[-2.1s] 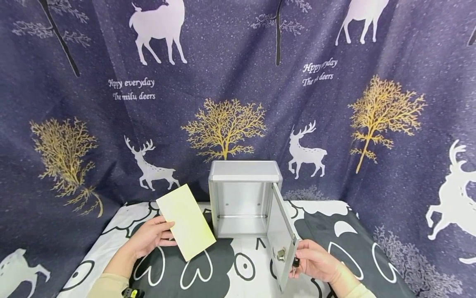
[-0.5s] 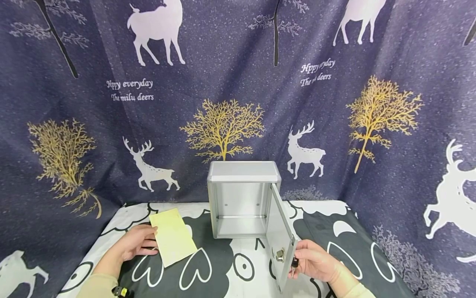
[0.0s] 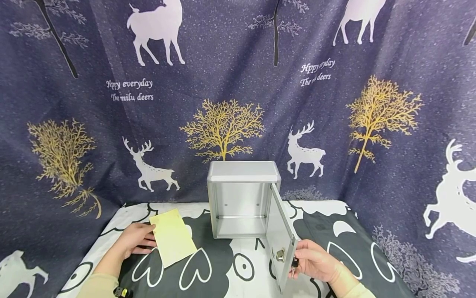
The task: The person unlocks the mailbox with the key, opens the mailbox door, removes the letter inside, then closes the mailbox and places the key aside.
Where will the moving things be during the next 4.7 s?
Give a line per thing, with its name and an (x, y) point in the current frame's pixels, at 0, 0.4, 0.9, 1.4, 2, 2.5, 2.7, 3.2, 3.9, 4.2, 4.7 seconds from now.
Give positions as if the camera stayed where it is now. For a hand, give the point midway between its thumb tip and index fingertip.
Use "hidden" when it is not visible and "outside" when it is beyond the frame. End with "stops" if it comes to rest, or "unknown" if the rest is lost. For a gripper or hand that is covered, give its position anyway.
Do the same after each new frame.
silver mailbox door with red characters: (280, 237) (281, 237) (281, 236) (281, 237) (281, 237) (281, 237) (281, 237) (281, 236) (278, 237) (275, 237) (269, 238)
bunch of black-headed keys: (295, 265) (295, 265) (295, 264) (296, 264) (295, 264) (296, 264) (296, 263) (296, 264) (291, 264) (286, 265) (277, 265)
left hand: (152, 229) (152, 224) (169, 207) (188, 209) (200, 206) (207, 207) (207, 206) (210, 208) stops
right hand: (291, 259) (291, 258) (291, 258) (291, 257) (291, 258) (291, 258) (292, 258) (292, 257) (288, 259) (284, 262) (274, 263)

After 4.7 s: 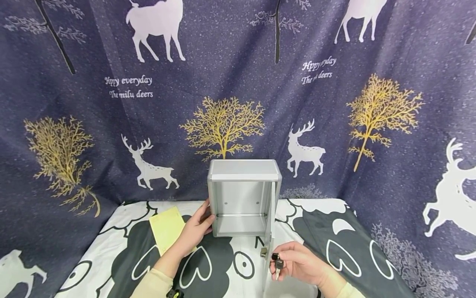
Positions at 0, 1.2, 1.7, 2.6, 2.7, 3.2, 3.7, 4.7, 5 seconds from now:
silver mailbox door with red characters: (270, 237) (255, 231) (250, 225) (246, 216) (246, 214) (244, 211) (243, 208) stops
bunch of black-headed keys: (277, 263) (250, 257) (242, 250) (230, 238) (229, 237) (225, 229) (223, 223) stops
right hand: (275, 261) (249, 254) (240, 249) (228, 236) (227, 235) (224, 228) (222, 221) stops

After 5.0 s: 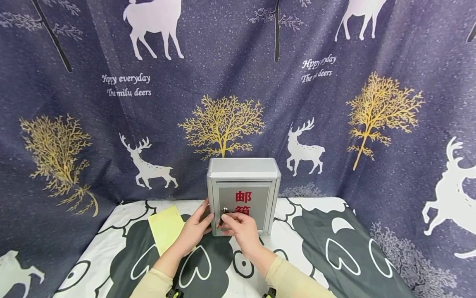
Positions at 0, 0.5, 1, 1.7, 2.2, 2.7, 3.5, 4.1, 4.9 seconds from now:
bunch of black-headed keys: (222, 220) (223, 217) (224, 215) (224, 214) (224, 215) (224, 215) (224, 223) (228, 234) (233, 250)
right hand: (221, 217) (221, 216) (221, 217) (221, 219) (222, 219) (223, 219) (222, 225) (226, 231) (232, 248)

